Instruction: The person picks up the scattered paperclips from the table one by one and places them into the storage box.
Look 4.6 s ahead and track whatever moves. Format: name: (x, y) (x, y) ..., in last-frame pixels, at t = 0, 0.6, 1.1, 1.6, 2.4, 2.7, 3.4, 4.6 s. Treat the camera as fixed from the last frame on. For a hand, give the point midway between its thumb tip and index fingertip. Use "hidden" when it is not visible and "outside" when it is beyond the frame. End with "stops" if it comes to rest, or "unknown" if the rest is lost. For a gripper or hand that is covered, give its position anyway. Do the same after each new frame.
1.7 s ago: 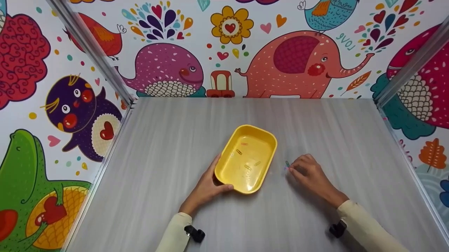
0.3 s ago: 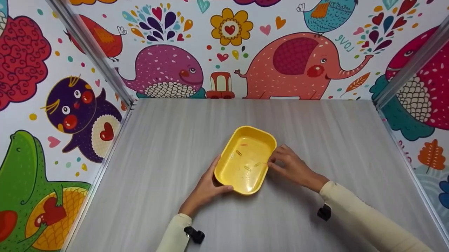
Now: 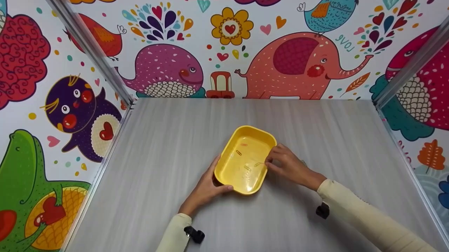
pink paperclip: (262, 163) (254, 165) (250, 168) (247, 170) (241, 174) (239, 175) hidden (238, 179)
right hand: (265, 168) (256, 170) (253, 172) (250, 173) (242, 175) (239, 176) (234, 176) (263, 164)

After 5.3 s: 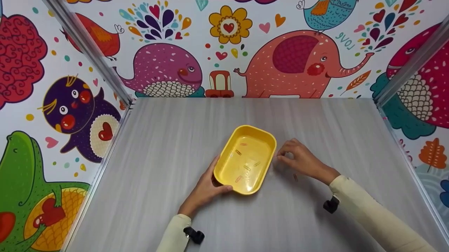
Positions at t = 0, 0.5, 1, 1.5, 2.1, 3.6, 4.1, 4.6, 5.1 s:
green paperclip: (304, 163) (304, 163) (304, 163) (304, 163) (304, 162) (305, 162) (307, 159) (300, 160) (291, 160)
right hand: (276, 162) (289, 158) (300, 160) (307, 165) (307, 168) (307, 168) (309, 167) (302, 166) (293, 166)

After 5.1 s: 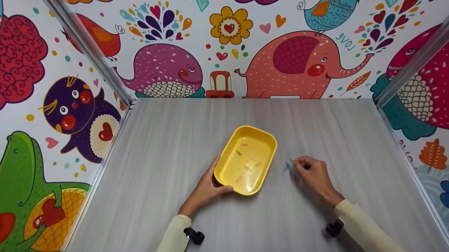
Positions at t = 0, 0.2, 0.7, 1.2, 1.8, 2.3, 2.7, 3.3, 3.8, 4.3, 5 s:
green paperclip: (291, 160) (287, 160) (279, 159) (271, 157) (265, 159) (261, 159) (258, 160) (250, 162) (246, 163) (242, 166) (236, 170)
right hand: (293, 167) (289, 166) (280, 165) (273, 164) (267, 164) (263, 165) (260, 164) (252, 166) (248, 167) (243, 170) (236, 172)

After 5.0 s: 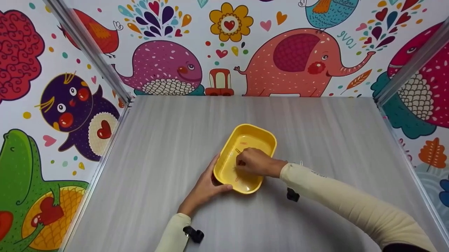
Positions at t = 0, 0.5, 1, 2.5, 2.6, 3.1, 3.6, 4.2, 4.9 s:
right hand: (236, 170) (233, 172) (244, 164) (290, 157) (292, 157) (298, 161) (301, 166) (302, 169) (302, 170)

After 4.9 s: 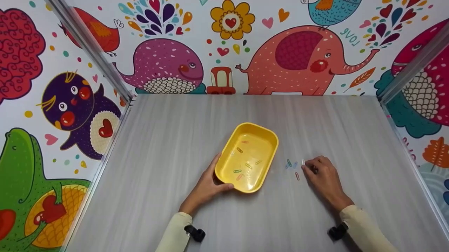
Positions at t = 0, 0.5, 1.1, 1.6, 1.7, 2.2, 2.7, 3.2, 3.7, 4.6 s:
white paperclip: (303, 162) (300, 163) (299, 161) (301, 161) (300, 161) (299, 160) (295, 157) (290, 156) (283, 154) (271, 154)
right hand: (304, 169) (304, 167) (302, 167) (303, 168) (303, 168) (303, 167) (298, 164) (292, 162) (286, 160) (272, 159)

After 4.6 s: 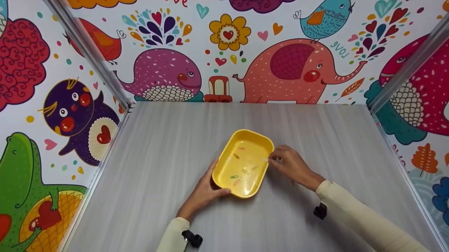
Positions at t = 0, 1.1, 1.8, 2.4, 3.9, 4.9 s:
white paperclip: (267, 160) (255, 160) (250, 161) stops
right hand: (268, 164) (257, 163) (251, 163) (247, 164) (276, 173) (291, 181)

